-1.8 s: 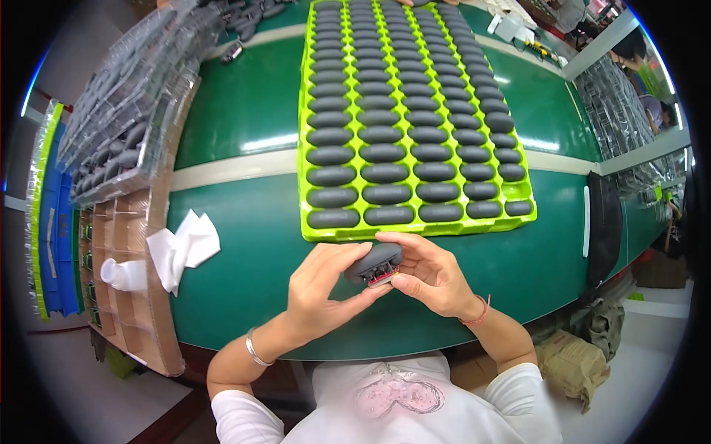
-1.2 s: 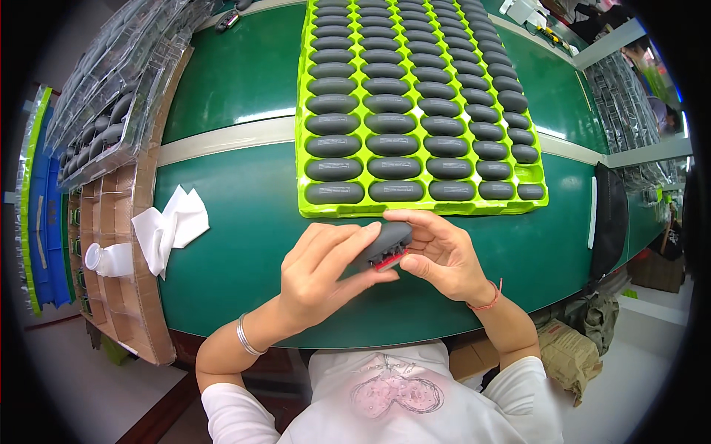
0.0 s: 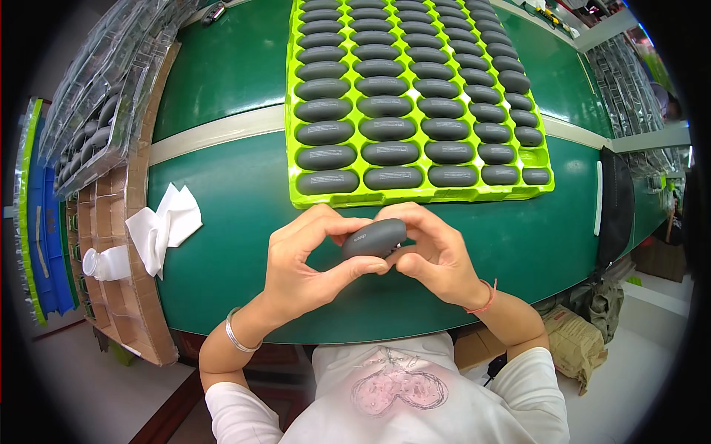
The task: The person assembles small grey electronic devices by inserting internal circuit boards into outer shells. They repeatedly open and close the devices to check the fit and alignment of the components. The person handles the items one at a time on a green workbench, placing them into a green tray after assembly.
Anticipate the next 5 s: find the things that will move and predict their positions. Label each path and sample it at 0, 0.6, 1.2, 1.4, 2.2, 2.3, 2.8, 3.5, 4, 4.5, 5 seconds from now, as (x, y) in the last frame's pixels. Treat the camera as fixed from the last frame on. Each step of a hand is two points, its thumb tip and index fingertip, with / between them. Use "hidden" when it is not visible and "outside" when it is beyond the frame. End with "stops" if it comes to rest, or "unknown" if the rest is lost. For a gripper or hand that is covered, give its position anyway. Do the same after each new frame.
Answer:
grey earbud case insert with lid and circuit board: (374, 240) (384, 277) (391, 253) (386, 249) (391, 243) (387, 241) (375, 237) (382, 231) (398, 255) (405, 272) (403, 271)
left hand: (379, 264)/(369, 230) (362, 270)/(363, 268) (342, 271)/(360, 234) (346, 266)/(355, 232) (363, 262)/(363, 225) (373, 260)/(368, 217) (359, 248)/(357, 215) (366, 254)/(361, 211) (367, 272)/(374, 261) (376, 296)/(387, 303) (373, 295)/(386, 306)
right hand: (397, 251)/(380, 220) (424, 258)/(395, 231) (413, 265)/(407, 228) (409, 270)/(410, 233) (407, 263)/(407, 232) (407, 258)/(404, 224) (393, 258)/(382, 215) (394, 256)/(397, 201) (399, 253)/(392, 224) (398, 260)/(390, 251) (395, 256)/(388, 247)

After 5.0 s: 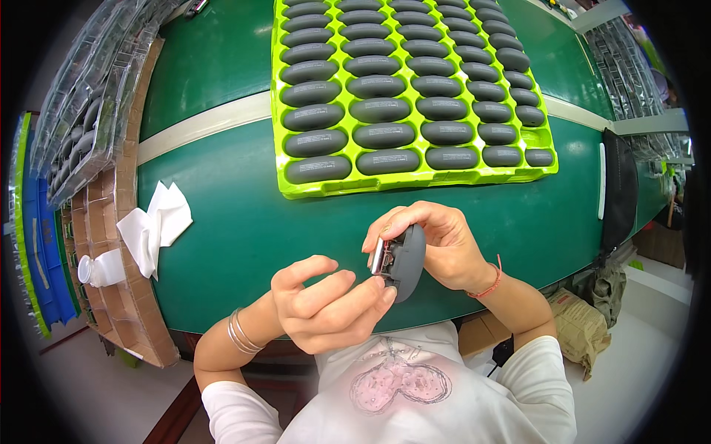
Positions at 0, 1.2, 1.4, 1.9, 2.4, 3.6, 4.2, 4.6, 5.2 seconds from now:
grey earbud case insert with lid and circuit board: (403, 261) (377, 230) (380, 227) (370, 260) (369, 263) (363, 275) (365, 280) (372, 268) (375, 271)
left hand: (373, 286)/(387, 299) (365, 258)/(345, 219) (367, 252)/(350, 217) (347, 240)/(359, 232) (351, 245)/(361, 241) (357, 267)/(344, 270) (373, 258)/(374, 230) (359, 244)/(374, 217) (359, 246)/(375, 220)
right hand: (395, 245)/(387, 236) (407, 234)/(382, 235) (407, 233)/(386, 228) (387, 284)/(375, 226) (386, 299)/(378, 235) (379, 307)/(383, 264) (382, 305)/(381, 251) (390, 289)/(383, 234) (391, 293)/(384, 235)

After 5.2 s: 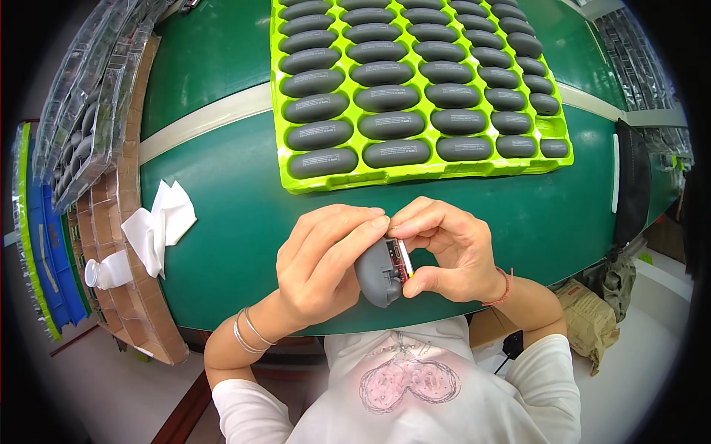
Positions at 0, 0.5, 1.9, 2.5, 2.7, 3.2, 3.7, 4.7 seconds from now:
grey earbud case insert with lid and circuit board: (382, 271) (379, 237) (372, 233) (372, 241) (370, 240) (374, 227) (381, 229) (384, 231)
left hand: (367, 243)/(382, 217) (348, 227)/(344, 182) (379, 265)/(356, 204) (384, 279)/(356, 214) (382, 278)/(355, 213) (373, 240)/(365, 200) (382, 243)/(375, 204) (384, 246)/(379, 208)
right hand: (400, 293)/(392, 233) (398, 269)/(398, 215) (399, 254)/(385, 202) (399, 259)/(379, 205) (398, 257)/(378, 205) (503, 167)/(503, 149) (547, 171)/(544, 137) (554, 153)/(544, 125)

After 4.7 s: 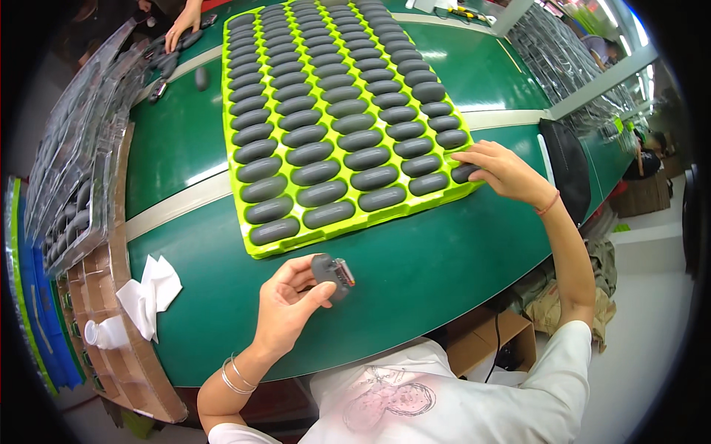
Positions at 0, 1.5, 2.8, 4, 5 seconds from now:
grey earbud case insert with lid and circuit board: (332, 276) (334, 275) (315, 272) (327, 275) (323, 273)
grey oval outer shell: (465, 172) (370, 261) (351, 262) (348, 273) (345, 272)
left hand: (333, 287)/(326, 260) (334, 285)/(328, 255) (311, 285)/(303, 248) (328, 292)/(315, 257) (329, 289)/(315, 256)
right hand: (473, 176)/(458, 156) (371, 277)/(363, 247) (360, 287)/(336, 224) (351, 306)/(332, 243) (345, 303)/(331, 244)

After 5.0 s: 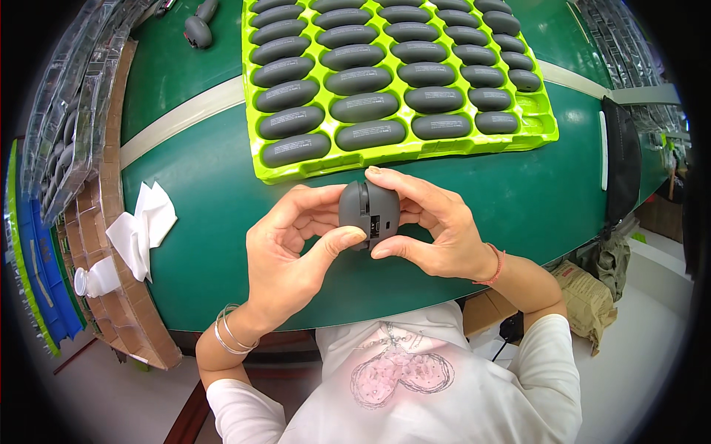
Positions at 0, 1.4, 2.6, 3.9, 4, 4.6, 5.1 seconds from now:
grey earbud case insert with lid and circuit board: (354, 212) (369, 211) (378, 217) (390, 245) (391, 244) (382, 214) (377, 219)
grey oval outer shell: (383, 214) (388, 225) (383, 240) (393, 272) (393, 272) (387, 237) (381, 242)
left hand: (359, 234)/(345, 187) (369, 244)/(357, 189) (377, 252)/(369, 205) (358, 251)/(369, 213) (340, 236)/(360, 207) (374, 253)/(371, 198) (374, 254)/(367, 203)
right hand: (376, 254)/(370, 174) (388, 243)/(377, 174) (391, 271)/(384, 198) (404, 289)/(402, 217) (404, 289)/(402, 217) (389, 262)/(389, 193) (387, 273)/(378, 198)

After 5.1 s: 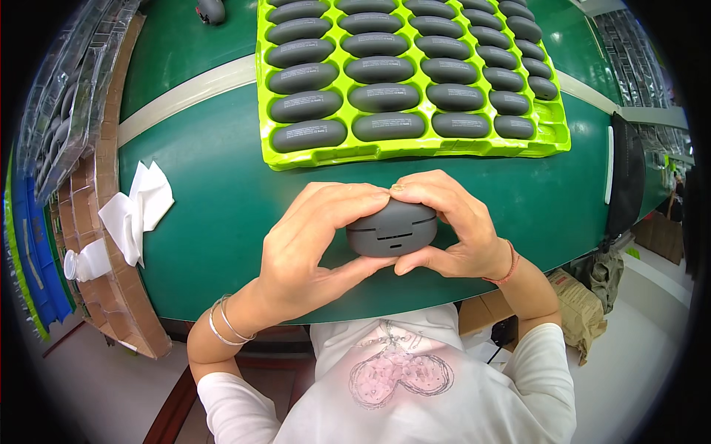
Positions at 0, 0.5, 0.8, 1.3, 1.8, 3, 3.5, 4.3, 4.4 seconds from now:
grey earbud case insert with lid and circuit board: (391, 215) (393, 227) (400, 242) (398, 220) (402, 248) (393, 215) (388, 221) (388, 206) (388, 205)
grey oval outer shell: (393, 240) (394, 249) (399, 261) (397, 243) (402, 270) (395, 240) (406, 235) (394, 227) (394, 226)
left hand: (383, 251)/(384, 198) (382, 254)/(387, 208) (386, 258)/(387, 223) (380, 250)/(383, 202) (396, 274)/(392, 228) (395, 253)/(384, 203) (355, 225)/(386, 186) (373, 236)/(370, 191) (374, 237)/(372, 191)
right hand: (396, 272)/(395, 193) (396, 276)/(399, 204) (396, 281)/(403, 217) (391, 269)/(400, 198) (396, 298)/(401, 226) (405, 265)/(403, 190) (427, 237)/(391, 183) (413, 232)/(399, 175) (416, 230)/(399, 176)

